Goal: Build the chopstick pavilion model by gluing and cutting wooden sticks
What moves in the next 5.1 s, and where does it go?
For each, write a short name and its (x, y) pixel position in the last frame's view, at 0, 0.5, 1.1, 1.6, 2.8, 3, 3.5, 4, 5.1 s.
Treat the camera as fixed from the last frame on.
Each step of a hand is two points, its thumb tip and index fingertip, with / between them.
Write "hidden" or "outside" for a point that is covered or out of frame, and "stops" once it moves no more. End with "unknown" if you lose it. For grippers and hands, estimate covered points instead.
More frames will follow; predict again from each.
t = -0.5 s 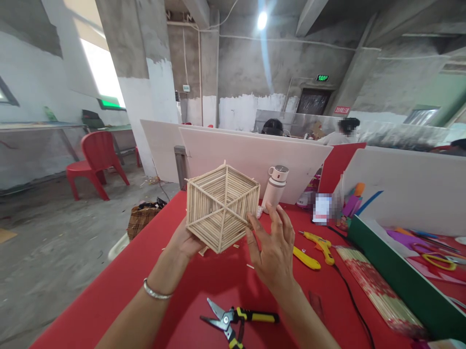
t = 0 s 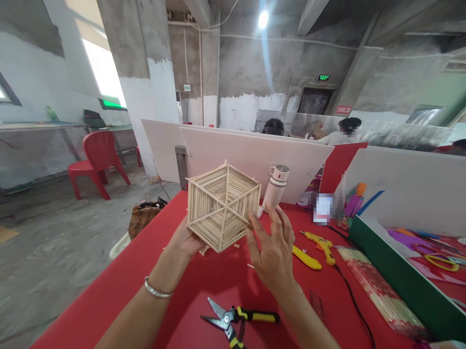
wooden chopstick pavilion model: (224, 207) (225, 206) (221, 174) (218, 168) (227, 181) (231, 182) (246, 185) (261, 185) (275, 190)
small wooden stick plaque: (204, 250) (204, 250) (204, 250) (204, 250) (204, 250) (204, 250) (204, 250) (189, 237) (219, 201)
left hand: (209, 212)/(219, 202) (208, 210)/(219, 202) (201, 180)/(206, 177) (202, 173)/(203, 178) (220, 196)/(218, 212) (225, 198)/(219, 215) (224, 211)/(227, 209) (185, 235)/(192, 236) (225, 206)/(228, 200)
right hand: (252, 230)/(250, 214) (252, 231)/(251, 215) (265, 234)/(267, 216) (256, 237)/(257, 223) (250, 198)/(249, 192) (244, 193)/(243, 199) (262, 194)/(262, 201) (278, 194)/(278, 200) (297, 202)/(297, 210)

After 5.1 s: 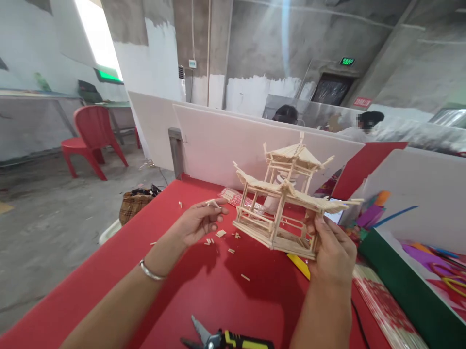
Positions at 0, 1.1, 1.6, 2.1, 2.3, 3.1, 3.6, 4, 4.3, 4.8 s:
wooden chopstick pavilion model: (286, 197) (296, 195) (298, 196) (300, 197) (302, 196) (301, 195) (298, 193) (284, 218) (274, 251) (262, 257)
small wooden stick plaque: (213, 204) (235, 202) (252, 200) (267, 199) (268, 195) (267, 193) (267, 192) hidden hidden hidden
left hand: (220, 211)/(225, 203) (240, 205)/(239, 197) unknown
right hand: (316, 217)/(312, 226) (327, 218)/(321, 228) (328, 218)/(321, 228) (328, 219)/(319, 228) (329, 218)/(320, 226) (328, 216)/(318, 224) (322, 215)/(315, 226) (316, 242)/(310, 250) (311, 292)/(303, 299) (301, 287)/(290, 290)

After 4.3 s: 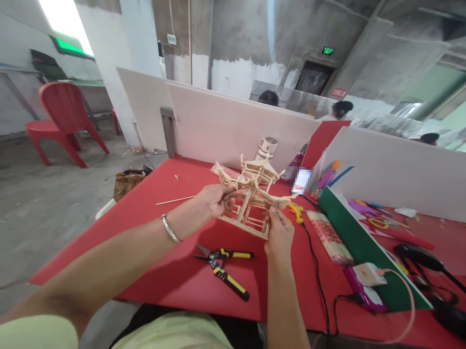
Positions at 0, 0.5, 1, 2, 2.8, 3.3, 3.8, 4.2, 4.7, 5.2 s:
wooden chopstick pavilion model: (251, 196) (249, 203) (242, 194) (204, 183) stops
small wooden stick plaque: hidden hidden (219, 176) (190, 188) (191, 199) (203, 203) (209, 202) (189, 196) stops
yellow hot glue gun: (296, 209) (296, 209) (296, 209) hidden (258, 187) (221, 186) (225, 187) (241, 184) (237, 195) (239, 195)
left hand: (232, 190)/(234, 186) (229, 187)/(229, 183) (215, 177)/(215, 176) (191, 191)/(186, 189) (190, 198)/(191, 200) (202, 203)/(202, 203) (209, 198)/(211, 197) (190, 197)/(190, 193) (187, 199)/(188, 193) (192, 200)/(192, 195)
right hand: (271, 206)/(268, 216) (265, 204)/(260, 212) (260, 202)/(253, 206) unknown

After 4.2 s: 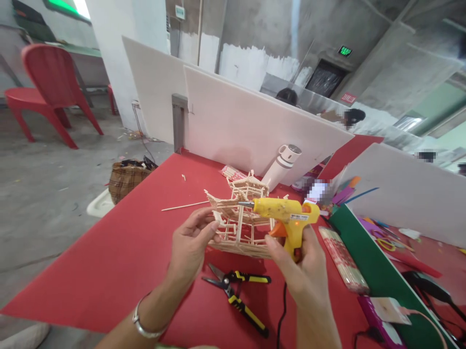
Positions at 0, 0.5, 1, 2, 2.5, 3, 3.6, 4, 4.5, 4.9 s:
small wooden stick plaque: (218, 219) (215, 218) (218, 219) (220, 225) (224, 226) (230, 228) (237, 229) stops
yellow hot glue gun: (287, 213) (275, 223) (278, 222) (272, 222) (270, 225) (274, 227) (283, 228) (285, 225) (281, 230) (284, 226)
left hand: (222, 223)/(216, 212) (217, 223)/(213, 211) (223, 227)/(218, 213) (225, 233)/(218, 218) (229, 236)/(222, 220) (235, 239)/(227, 220) (242, 240)/(235, 221) (244, 242)/(235, 221) stops
right hand: (267, 237)/(277, 230) (263, 236)/(280, 243) (264, 236)/(282, 246) (266, 235)/(281, 240) (268, 238)/(280, 244) (274, 240)/(285, 248) (284, 241)/(294, 248) (283, 239)/(293, 248) (276, 243)/(286, 249) (276, 239)/(289, 247)

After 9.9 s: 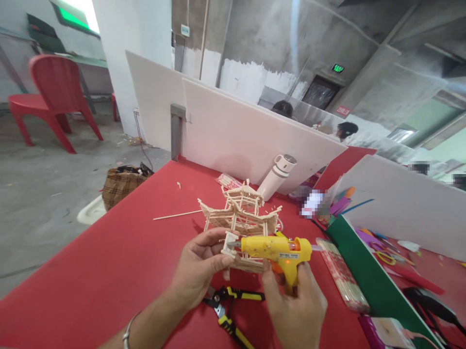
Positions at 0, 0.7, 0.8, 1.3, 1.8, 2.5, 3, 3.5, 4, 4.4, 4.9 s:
left hand: (234, 258)/(228, 234) (235, 262)/(229, 237) (235, 262)/(229, 237) (228, 254)/(220, 231) (227, 254)/(219, 233) (225, 253)/(219, 233) (228, 255)/(221, 234) (227, 256)/(220, 234) (229, 255)/(222, 235) stops
right hand: (268, 262)/(280, 271) (267, 264)/(279, 272) (266, 265)/(277, 273) (272, 265)/(285, 276) (276, 266)/(286, 275) (269, 264)/(279, 270) (272, 266)/(280, 272) (273, 266)/(282, 273) (276, 267)/(284, 275) (276, 262)/(286, 272) (279, 259)/(288, 266)

